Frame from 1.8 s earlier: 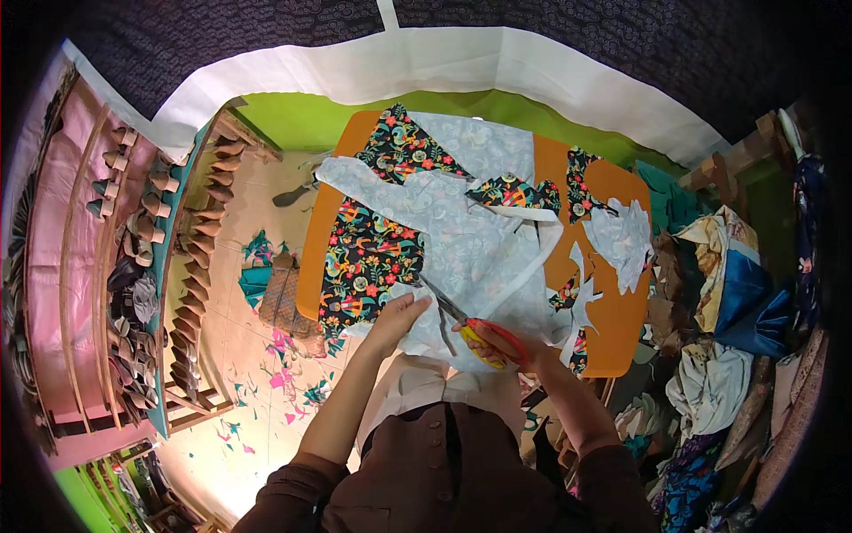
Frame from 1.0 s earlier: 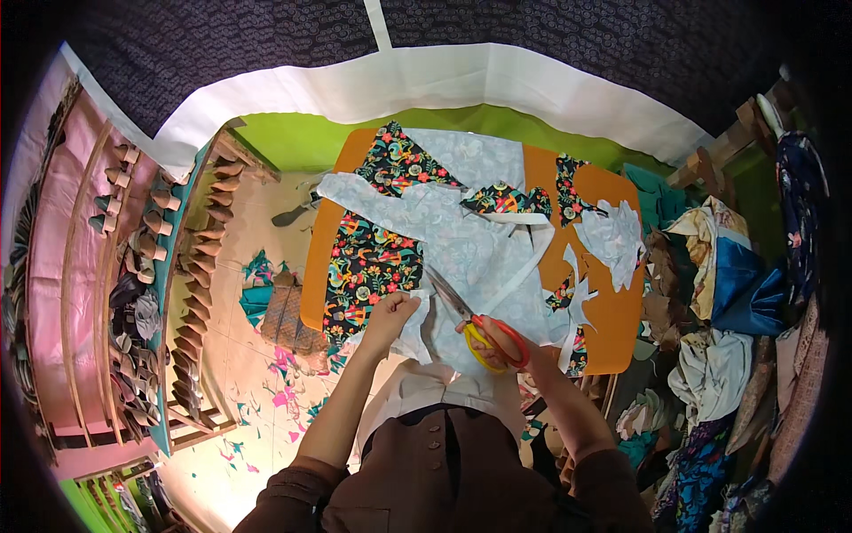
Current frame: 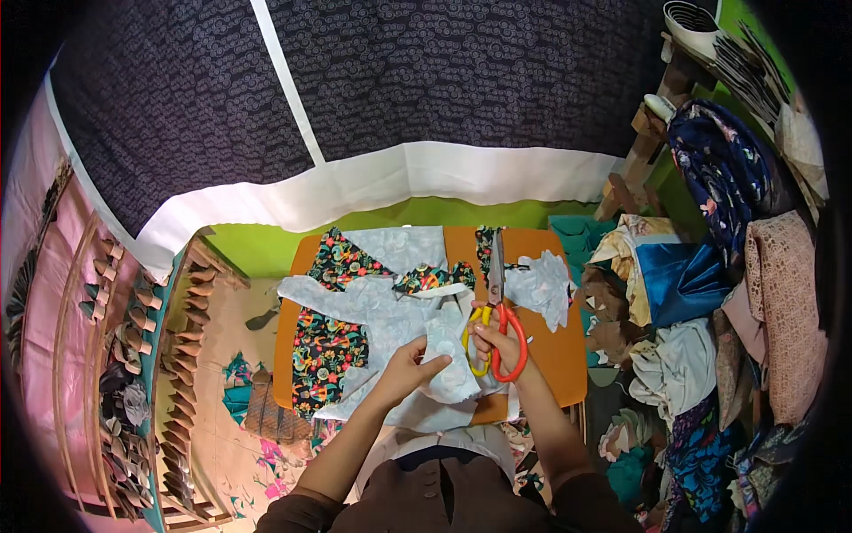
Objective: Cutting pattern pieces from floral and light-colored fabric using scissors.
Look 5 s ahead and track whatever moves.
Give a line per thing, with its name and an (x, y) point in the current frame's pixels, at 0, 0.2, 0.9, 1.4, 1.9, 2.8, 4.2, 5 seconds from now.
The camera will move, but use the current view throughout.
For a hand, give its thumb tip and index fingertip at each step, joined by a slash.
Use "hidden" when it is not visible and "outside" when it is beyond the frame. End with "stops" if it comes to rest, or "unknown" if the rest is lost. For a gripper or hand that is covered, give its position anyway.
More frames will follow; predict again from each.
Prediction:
scissors with red and yellow handles: (498, 312) (511, 318) (549, 314) (576, 309) (587, 312) (589, 313) (587, 313) (580, 317)
small pale blue fabric piece: (449, 357) (459, 341) (525, 278) (548, 270) (558, 269) (562, 271) (561, 273) (560, 278)
left hand: (450, 360)/(449, 350) (459, 337)/(457, 331) (512, 247)/(498, 265) (542, 246)/(520, 272) (549, 248)/(532, 277) (557, 250)/(536, 274) (558, 253)/(536, 275) (559, 257)/(535, 280)
right hand: (477, 330)/(473, 307) (504, 330)/(490, 316) (555, 339)/(525, 311) (602, 339)/(551, 315) (618, 344)/(559, 302) (608, 331)/(563, 309) (605, 318)/(559, 312) (600, 308)/(557, 323)

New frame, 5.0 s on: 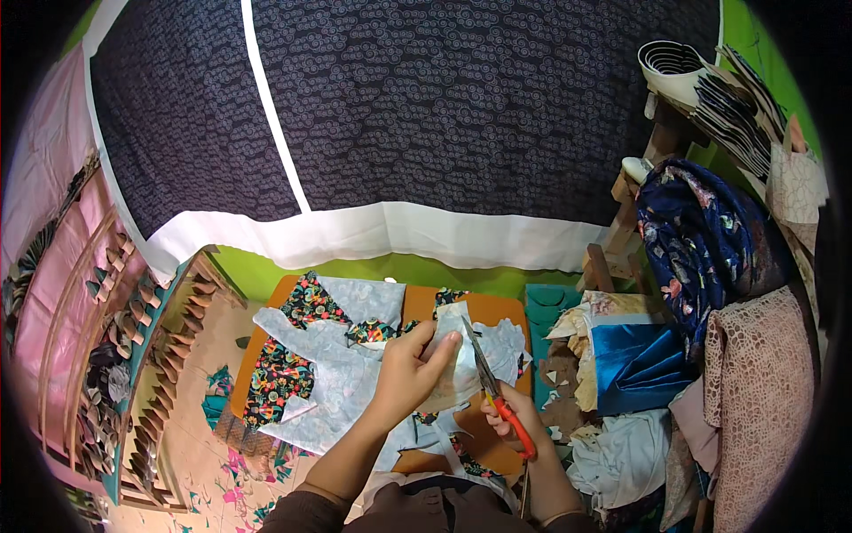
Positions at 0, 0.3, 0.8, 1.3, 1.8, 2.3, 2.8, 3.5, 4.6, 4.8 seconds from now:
scissors with red and yellow handles: (495, 396) (497, 395) (502, 393) (500, 393) (498, 394) (498, 395) (498, 394) (496, 376) (496, 367) (484, 368)
small pale blue fabric piece: (455, 357) (460, 363) (464, 368) (462, 364) (457, 381) (456, 382) (452, 382) (465, 373) (476, 386) (474, 395)
left hand: (457, 337)/(429, 355) (463, 343)/(432, 359) (471, 348)/(441, 360) (466, 343)/(441, 359) (472, 349)/(447, 361) (472, 355)/(447, 364) (466, 360)/(452, 358) (455, 348)/(450, 358) (459, 380)/(454, 361) (469, 392)/(470, 362)
right hand: (510, 392)/(477, 396) (500, 391)/(475, 382) (513, 429)/(481, 381) (497, 395)/(484, 389) (497, 410)/(481, 384) (496, 407)/(480, 388) (491, 408)/(481, 388) (499, 397)/(482, 383) (485, 397)/(482, 372) (482, 397)/(477, 367)

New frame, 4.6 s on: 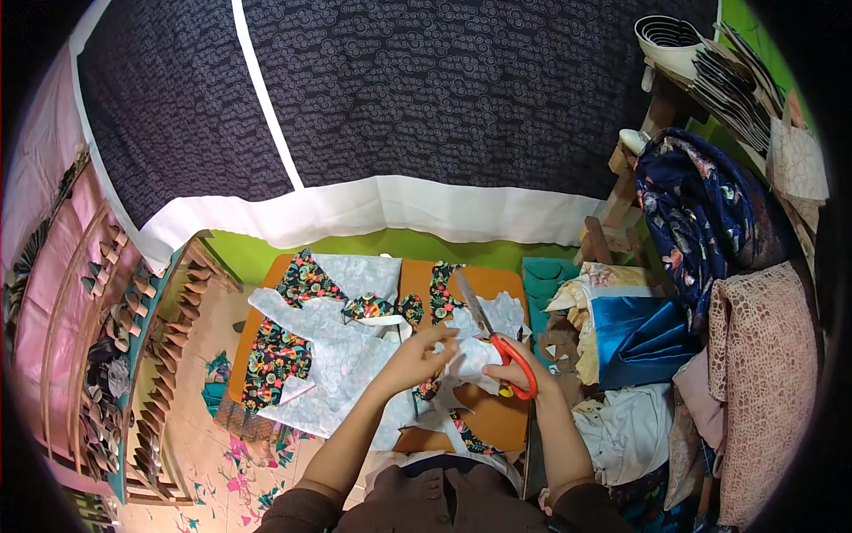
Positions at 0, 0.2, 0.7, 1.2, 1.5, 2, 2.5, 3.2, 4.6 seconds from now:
scissors with red and yellow handles: (494, 340) (482, 341) (471, 340) (459, 328) (476, 324) (475, 379) (482, 374) (488, 369) (500, 374)
small pale blue fabric piece: (474, 360) (473, 369) (464, 368) (467, 375) (429, 336) (406, 296) (414, 299) (410, 295) (432, 299)
left hand: (456, 353)/(451, 335) (467, 365)/(467, 335) (463, 371)/(465, 353) (466, 384)/(454, 389) (431, 338)/(429, 334) (435, 319)/(412, 298) (450, 329)/(425, 306) (447, 323)/(422, 299) (454, 335)/(431, 296)
right hand: (483, 370)/(480, 345) (480, 371)/(475, 340) (478, 370)/(466, 339) (461, 350)/(457, 322) (460, 343)/(468, 312) (472, 402)/(454, 366) (478, 382)/(463, 368) (487, 363)/(469, 368) (497, 403)/(485, 379)

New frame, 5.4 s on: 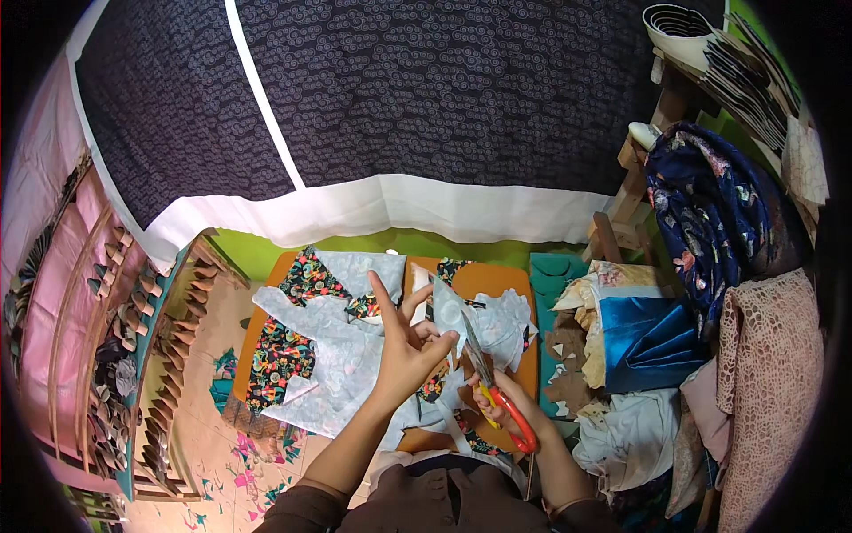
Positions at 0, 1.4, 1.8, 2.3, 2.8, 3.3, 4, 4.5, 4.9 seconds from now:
small pale blue fabric piece: (446, 309) (444, 337) (449, 342) (440, 336) (433, 334) (428, 332) (420, 321) (428, 325) (430, 328)
left hand: (448, 335)/(367, 277) (450, 348)/(451, 342) (452, 363)/(452, 350) (441, 343)/(445, 349) (435, 340)/(437, 346) (432, 340)/(434, 347) (420, 332)/(424, 344) (436, 343)/(434, 341) (435, 340)/(430, 337)
right hand: (490, 377)/(471, 384) (475, 405)/(468, 390) (479, 398)/(478, 392) (484, 396)/(471, 391) (483, 385)/(458, 392) (476, 389)/(460, 394) (475, 422)/(471, 401) (480, 391)/(467, 392) (479, 408)/(473, 398)

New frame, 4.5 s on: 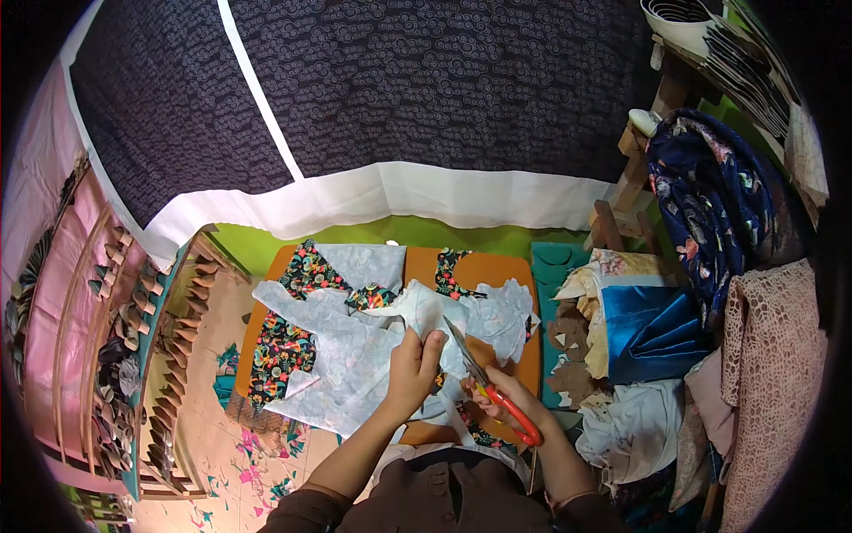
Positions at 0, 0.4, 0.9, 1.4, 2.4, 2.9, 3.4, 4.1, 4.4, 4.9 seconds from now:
small pale blue fabric piece: (429, 316) (431, 318) (436, 325) (442, 332) (444, 338) (448, 330) (454, 344) (445, 342) stops
left hand: (437, 333)/(435, 331) (437, 330)/(431, 328) (450, 337)/(435, 323) (456, 343)/(434, 313) (443, 326)/(440, 322) (439, 342)/(437, 328) (458, 346)/(455, 353) (456, 345)/(448, 365) (453, 348)/(449, 359) (450, 339)/(448, 344)
right hand: (482, 382)/(469, 384) (481, 400)/(476, 389) (485, 400)/(474, 391) (487, 401)/(474, 389) (478, 399)/(471, 389) (488, 389)/(476, 386) (482, 396)/(478, 391) (479, 403)/(479, 393) (479, 400)/(483, 395) (471, 404)/(480, 391)

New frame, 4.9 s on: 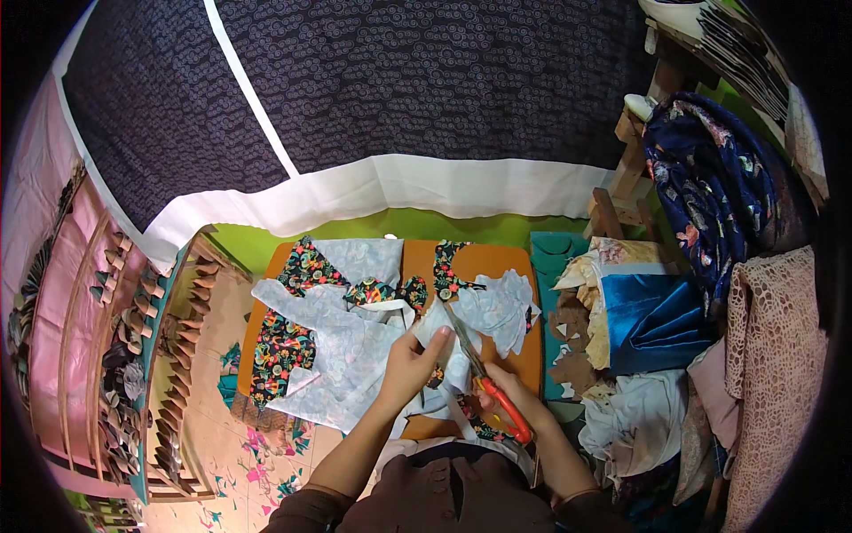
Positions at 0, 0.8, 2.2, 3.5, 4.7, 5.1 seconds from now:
small pale blue fabric piece: (442, 336) (447, 333) (441, 314) (433, 320) stops
right hand: (471, 398)/(480, 384) (477, 399)/(476, 382) (472, 393)/(464, 377) (472, 398)/(465, 384) (477, 395)/(462, 384) (478, 394)/(457, 386)

